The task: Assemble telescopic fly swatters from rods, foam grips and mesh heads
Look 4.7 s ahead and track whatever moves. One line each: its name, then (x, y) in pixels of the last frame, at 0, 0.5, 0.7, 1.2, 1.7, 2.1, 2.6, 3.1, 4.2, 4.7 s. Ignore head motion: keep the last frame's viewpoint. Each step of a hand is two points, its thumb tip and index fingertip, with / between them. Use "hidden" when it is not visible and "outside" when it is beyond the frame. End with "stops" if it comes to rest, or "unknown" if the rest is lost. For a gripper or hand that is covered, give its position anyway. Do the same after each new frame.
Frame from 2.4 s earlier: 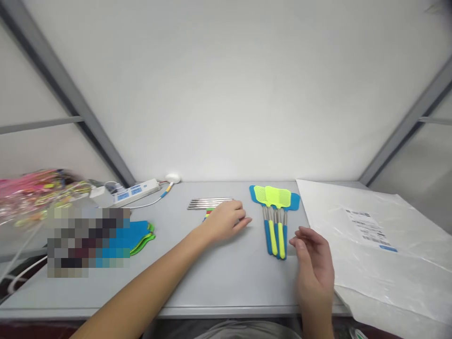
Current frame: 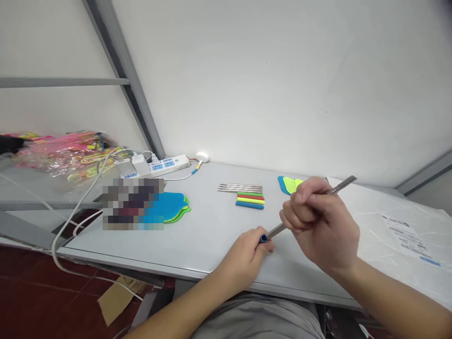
blue foam grip: (263, 239) (263, 244) (261, 243) (248, 247) (248, 237) (246, 236) (245, 232) (243, 238) (259, 238) (268, 240)
telescopic metal rod: (311, 206) (304, 219) (305, 214) (272, 213) (253, 225) (253, 211) (251, 205) (254, 213) (218, 222) (224, 219)
left hand: (271, 241)/(272, 252) (273, 244)/(271, 255) (271, 245)/(265, 258) (261, 240)/(255, 258) (260, 232)/(260, 243) (258, 229)/(263, 236) (257, 228)/(264, 230) (258, 231)/(269, 230) (233, 225)/(259, 234) (242, 225)/(258, 236)
right hand: (303, 196)/(308, 204) (286, 218)/(282, 230) (291, 210)/(290, 221) (255, 213)/(251, 223) (245, 186)/(245, 210) (235, 190)/(239, 211) (230, 193)/(234, 211) (233, 204)/(230, 206) (276, 236)/(283, 264) (279, 245)/(291, 267)

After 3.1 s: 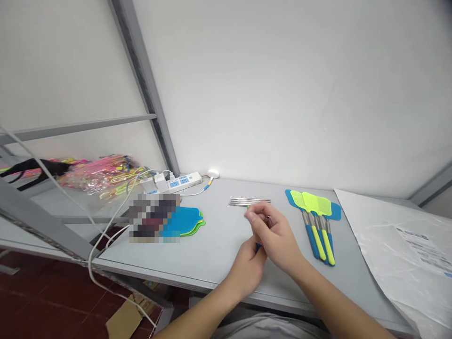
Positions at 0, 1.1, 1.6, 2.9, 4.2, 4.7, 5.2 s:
blue foam grip: (257, 248) (272, 248) (280, 250) (174, 242) hidden hidden hidden
telescopic metal rod: (266, 223) (235, 232) (240, 230) (147, 200) (285, 239) (297, 257) (288, 255)
blue mesh swatter head: (182, 221) (182, 221) (182, 221) (182, 221) (369, 250) (342, 238) (333, 238)
left hand: (271, 240)/(281, 240) (248, 235)/(272, 244) (256, 235)/(271, 246) (159, 209)/(172, 209) (277, 243)/(284, 264) (292, 270)/(296, 268) (281, 266)/(281, 262)
right hand: (248, 215)/(245, 217) (288, 246)/(296, 274) (291, 254)/(304, 277) (211, 259)/(207, 252) (336, 246)/(330, 253) (334, 251)/(333, 272) (325, 250)/(327, 272)

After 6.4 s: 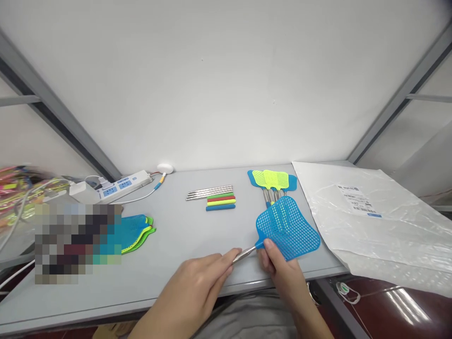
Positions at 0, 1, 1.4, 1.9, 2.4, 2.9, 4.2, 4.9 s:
blue foam grip: hidden hidden (170, 253) (171, 276) (146, 270) hidden (194, 250) (205, 257)
telescopic metal rod: (244, 254) (251, 247) (253, 246) (254, 267) (283, 246) (295, 242) (310, 239) (319, 239)
blue mesh swatter head: (287, 229) (329, 241) (351, 247) (365, 269) (416, 229) (440, 225) hidden hidden
left hand: (229, 275)/(244, 254) (204, 261)/(212, 256) (211, 256)/(215, 248) (237, 269)/(224, 275) (224, 264)/(204, 267) (184, 239)/(179, 253) (187, 240)/(184, 261) (204, 248)/(201, 262)

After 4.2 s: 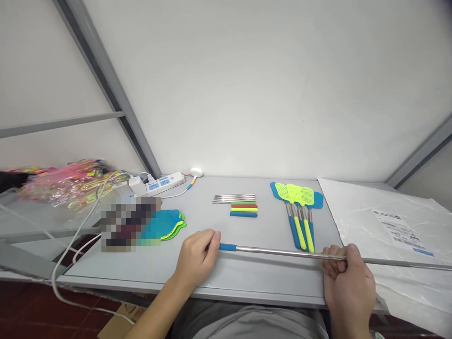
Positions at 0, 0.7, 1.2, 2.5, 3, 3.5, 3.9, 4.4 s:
blue foam grip: (221, 247) (231, 255) (192, 241) (207, 243) (240, 262) (242, 261) (254, 263) (304, 238)
telescopic metal rod: (339, 257) (350, 259) (313, 252) (289, 252) (272, 262) (275, 248) (272, 240) (299, 197)
blue mesh swatter head: hidden hidden outside (416, 268) (337, 264) (328, 233) (300, 201) (298, 178)
left hand: (216, 236)/(212, 254) (231, 246)/(227, 259) (191, 226)/(184, 248) (205, 230)/(193, 250) (239, 254)/(238, 265) (244, 264)/(246, 259) (252, 270)/(243, 281) (303, 214)/(296, 227)
right hand: (345, 244)/(347, 271) (298, 248)/(301, 272) (307, 244)/(310, 263) (397, 256)/(368, 233) (308, 251)/(288, 227) (267, 246)/(261, 249) (265, 243)/(260, 245) (323, 232)/(319, 232)

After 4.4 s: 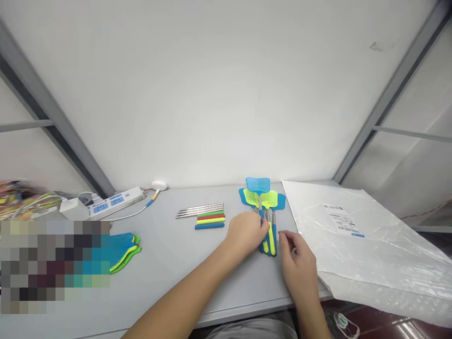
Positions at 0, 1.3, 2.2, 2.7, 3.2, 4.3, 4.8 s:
telescopic metal rod: (260, 204) (264, 217) stops
blue mesh swatter head: (258, 186) (258, 201) stops
blue foam grip: (209, 226) (209, 226) (197, 251) (169, 245) (188, 254) (188, 263) (194, 261)
telescopic metal rod: (201, 206) (201, 206) (201, 206) (201, 206) (203, 193) (187, 221) (203, 227)
left hand: (264, 220)/(259, 234) (237, 225)/(233, 235) (197, 251)/(196, 242) (189, 242)/(189, 239) (203, 258)/(199, 259) (198, 256)/(197, 263) (205, 266)/(200, 267)
right hand: (281, 236)/(279, 236) (275, 238)/(276, 247) (191, 210)/(193, 213) (182, 204)/(184, 201) (176, 164)/(175, 188) (168, 212)/(177, 235) (185, 218)/(193, 239)

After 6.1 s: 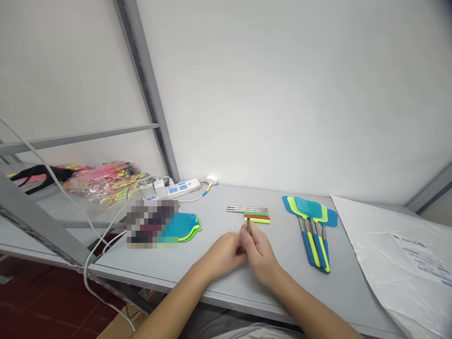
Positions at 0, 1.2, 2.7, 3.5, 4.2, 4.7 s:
blue foam grip: hidden (264, 255) (276, 262) (276, 261) (317, 263) (325, 258)
telescopic metal rod: (249, 228) (241, 229) (247, 235) (248, 234) (276, 253) (279, 244)
blue mesh swatter head: (177, 227) (177, 227) (182, 225) (181, 226) (236, 245) (235, 251)
left hand: (247, 253)/(252, 255) (238, 217)/(243, 224) (198, 238)/(194, 222) (188, 233)/(192, 231) (252, 209)/(247, 223) (259, 222)/(244, 232)
right hand: (243, 229)/(245, 243) (264, 255)/(259, 260) (272, 258)/(271, 271) (272, 259)/(271, 271) (309, 255)/(310, 260) (338, 253)/(325, 254)

